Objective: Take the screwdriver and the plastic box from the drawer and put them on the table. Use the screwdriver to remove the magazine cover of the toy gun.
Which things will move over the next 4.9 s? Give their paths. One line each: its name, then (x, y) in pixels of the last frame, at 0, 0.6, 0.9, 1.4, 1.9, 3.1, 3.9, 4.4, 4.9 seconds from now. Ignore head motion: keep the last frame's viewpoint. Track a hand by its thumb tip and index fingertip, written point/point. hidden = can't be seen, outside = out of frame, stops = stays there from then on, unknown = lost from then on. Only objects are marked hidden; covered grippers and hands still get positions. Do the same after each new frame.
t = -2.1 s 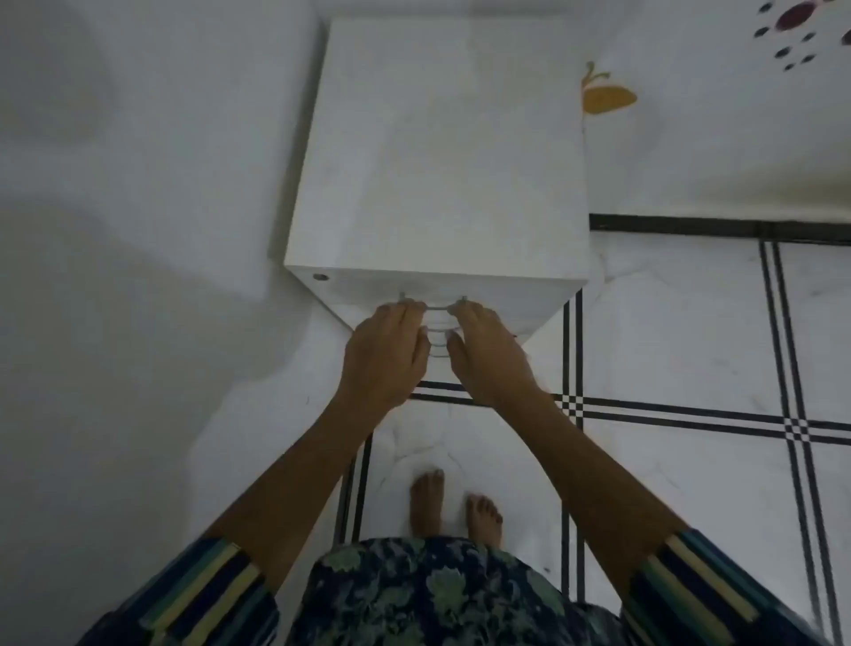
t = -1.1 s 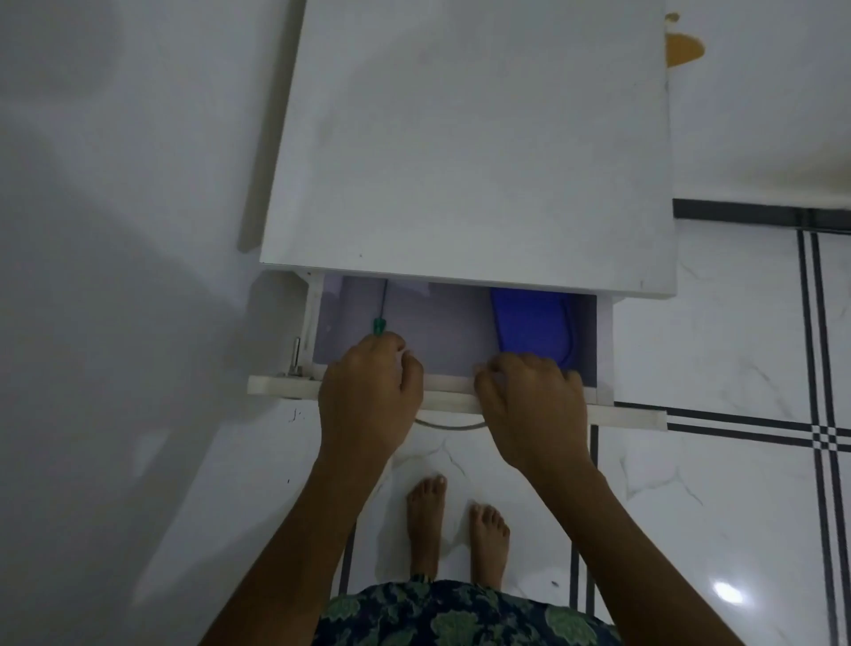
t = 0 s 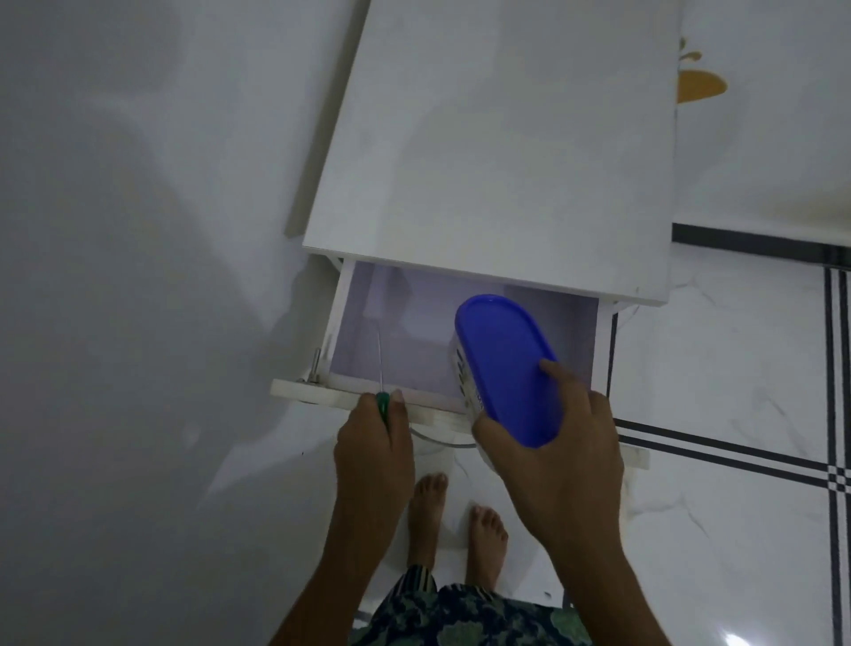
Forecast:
white cabinet drawer: (436, 406) (450, 324) (473, 298) (496, 313) (496, 313) hidden hidden hidden hidden
green-handled screwdriver: (382, 390) (406, 339) (431, 306) (478, 265) hidden hidden outside stops
plastic box with blue lid: (505, 370) (522, 317) (592, 303) (769, 261) hidden hidden outside outside outside
left hand: (397, 393)/(400, 421) (423, 345)/(428, 370) (445, 309)/(418, 295) (465, 274)/(491, 319) unknown
right hand: (474, 421)/(535, 356) (488, 377)/(561, 313) (540, 368)/(636, 305) (665, 354)/(850, 273) unknown

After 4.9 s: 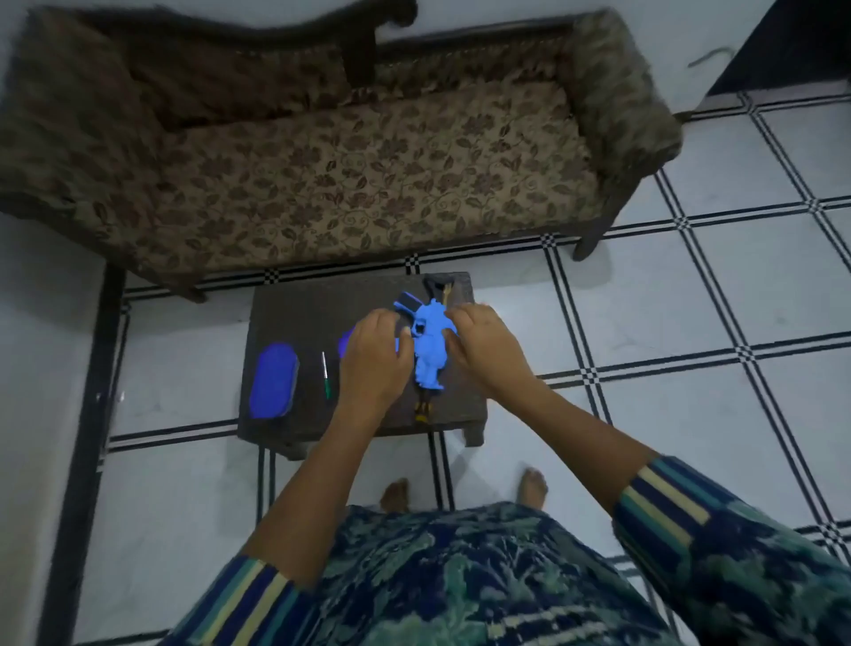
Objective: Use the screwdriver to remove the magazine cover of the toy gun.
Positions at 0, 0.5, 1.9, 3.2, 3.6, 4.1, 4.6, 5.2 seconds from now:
green-handled screwdriver: (326, 377) (326, 377) (326, 377) (326, 377) (326, 377) (326, 377) (329, 364) (334, 348)
left hand: (403, 330)/(395, 325) (529, 248)/(516, 249) (404, 204)/(401, 223) (398, 346)/(402, 350) (396, 332)/(401, 340) (384, 298)/(387, 305) (395, 308)/(396, 316) (395, 309)/(397, 311)
right hand: (449, 332)/(454, 325) (567, 244)/(560, 241) (390, 167)/(373, 177) (371, 344)/(367, 358) (378, 332)/(375, 345) (357, 303)/(357, 312) (336, 360)/(336, 372) (331, 336)/(332, 336)

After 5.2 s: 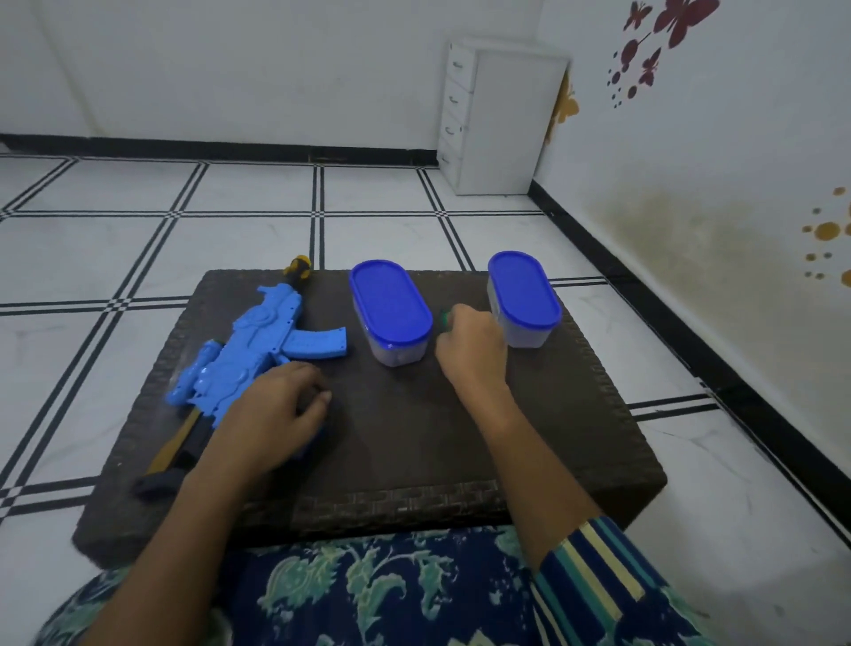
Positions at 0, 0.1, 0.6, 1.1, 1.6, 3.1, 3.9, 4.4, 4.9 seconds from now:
green-handled screwdriver: (447, 320) (441, 328) (334, 358) (301, 359) (312, 354) (291, 383) (295, 375) (292, 378) (290, 383)
left hand: (328, 397)/(326, 396) (326, 409)/(317, 404) (294, 462)/(298, 396) (289, 460)/(298, 397) (292, 452)/(301, 399) stops
right hand: (456, 331)/(453, 329) (446, 335)/(444, 323) (337, 353)/(337, 330) (294, 368)/(291, 334) (300, 364)/(308, 335) (282, 345)/(283, 331) (304, 337)/(290, 313) (293, 340)/(284, 324) (273, 350)/(277, 333)

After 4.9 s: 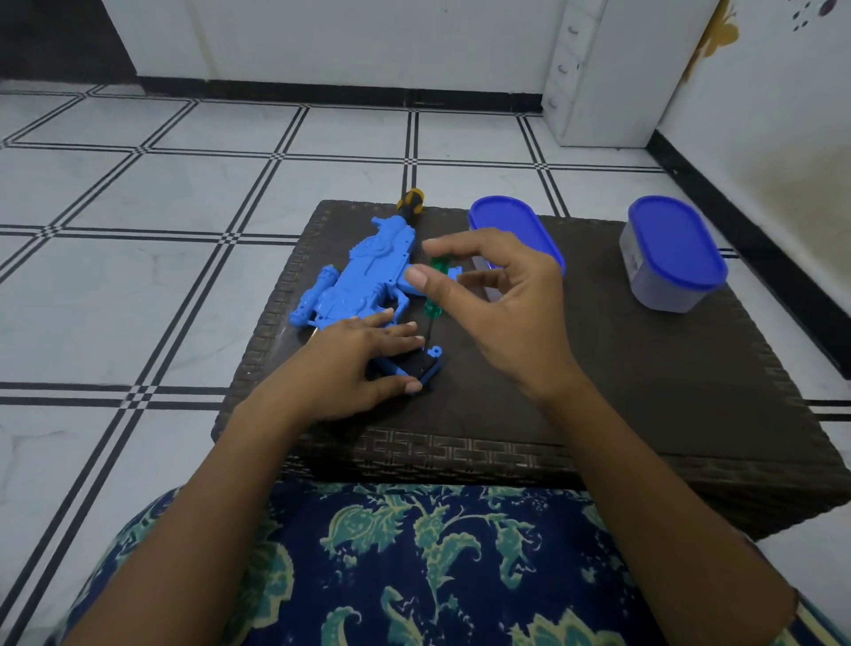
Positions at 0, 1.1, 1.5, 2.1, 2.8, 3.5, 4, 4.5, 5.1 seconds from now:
green-handled screwdriver: (433, 306) (429, 310) (433, 305) (427, 321) (435, 303) (442, 306) (448, 308) (443, 313) (453, 301)
right hand: (423, 267)/(427, 250) (424, 278)/(427, 240) (439, 259)/(447, 221) (420, 272)/(434, 234) (443, 267)/(443, 235) (419, 270)/(433, 245) (418, 274)/(438, 252) (418, 273)/(433, 255) (455, 254)/(461, 236)

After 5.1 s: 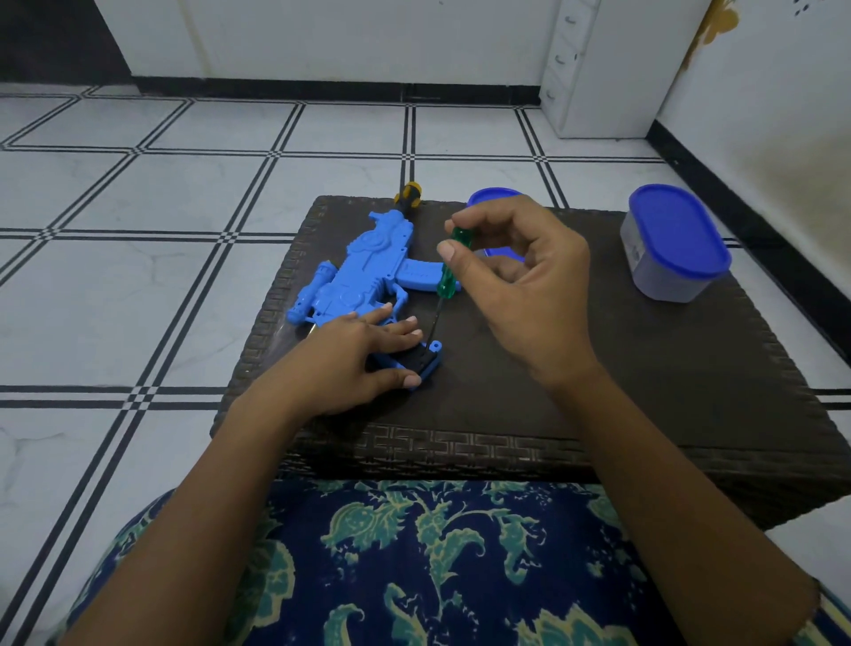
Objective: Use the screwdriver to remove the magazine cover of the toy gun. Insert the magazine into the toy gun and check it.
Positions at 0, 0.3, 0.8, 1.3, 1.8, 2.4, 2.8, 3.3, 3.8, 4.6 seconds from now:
green-handled screwdriver: (445, 288) (447, 290) (467, 306) (474, 339) (496, 348) (529, 361) (529, 361) (529, 361) hidden hidden
blue toy gun: (364, 273) (364, 273) (364, 273) (364, 273) (364, 273) (368, 283) (406, 271) (434, 271) (424, 276) (429, 279)
left hand: (416, 378)/(423, 327) (416, 378)/(423, 326) (419, 386)/(424, 326) (414, 390)/(418, 318) (393, 408)/(363, 324) (380, 388)/(346, 342) (396, 353)/(373, 334) (393, 317)/(414, 338) (381, 335)/(404, 349) (373, 354)/(360, 300)
right hand: (452, 246)/(457, 227) (454, 246)/(462, 228) (453, 304)/(440, 289) (467, 337)/(452, 311) (445, 299)/(425, 254) (450, 270)/(422, 236) (464, 231)/(447, 197) (455, 228)/(453, 185) (374, 310)/(378, 247) (389, 341)/(370, 298)

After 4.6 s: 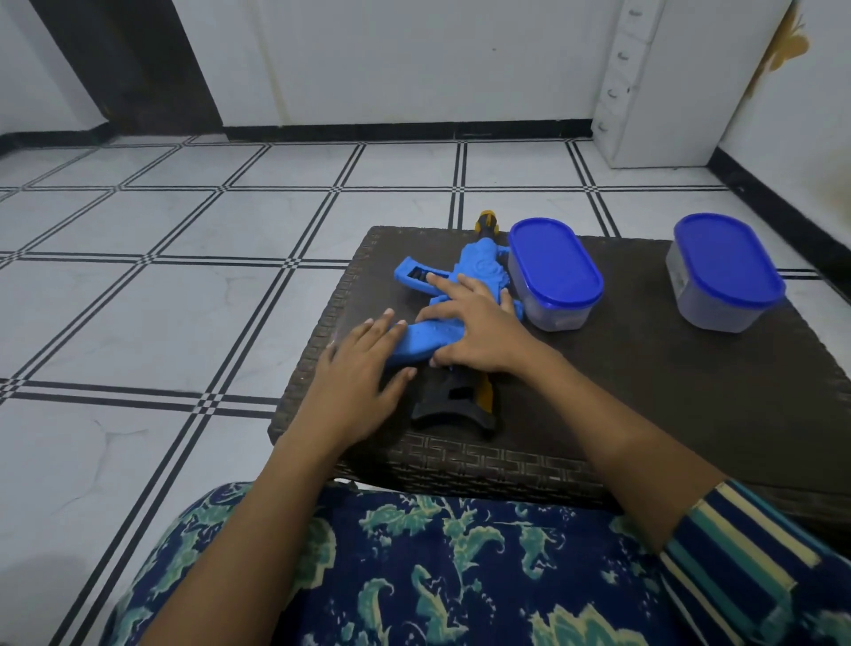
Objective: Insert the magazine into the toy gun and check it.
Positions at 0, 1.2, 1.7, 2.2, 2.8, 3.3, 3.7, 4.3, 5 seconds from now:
blue toy gun: (465, 300) (453, 282) (461, 280) (462, 275) (452, 276) (448, 273) (445, 273) (438, 254) (431, 235)
left hand: (413, 368)/(404, 319) (412, 323)/(403, 296) (369, 293)/(347, 236) (386, 308)/(403, 284) (408, 336)/(419, 303) (399, 325)/(394, 272) (393, 321)/(398, 292) (396, 327)/(405, 300) (392, 301)/(395, 272)
right hand: (428, 358)/(413, 317) (440, 294)/(447, 290) (449, 294)/(462, 283) (454, 295)/(467, 287) (448, 307)/(460, 293) (447, 303)/(456, 292) (449, 306)/(458, 295) (458, 283)/(452, 263) (459, 286)/(451, 222)

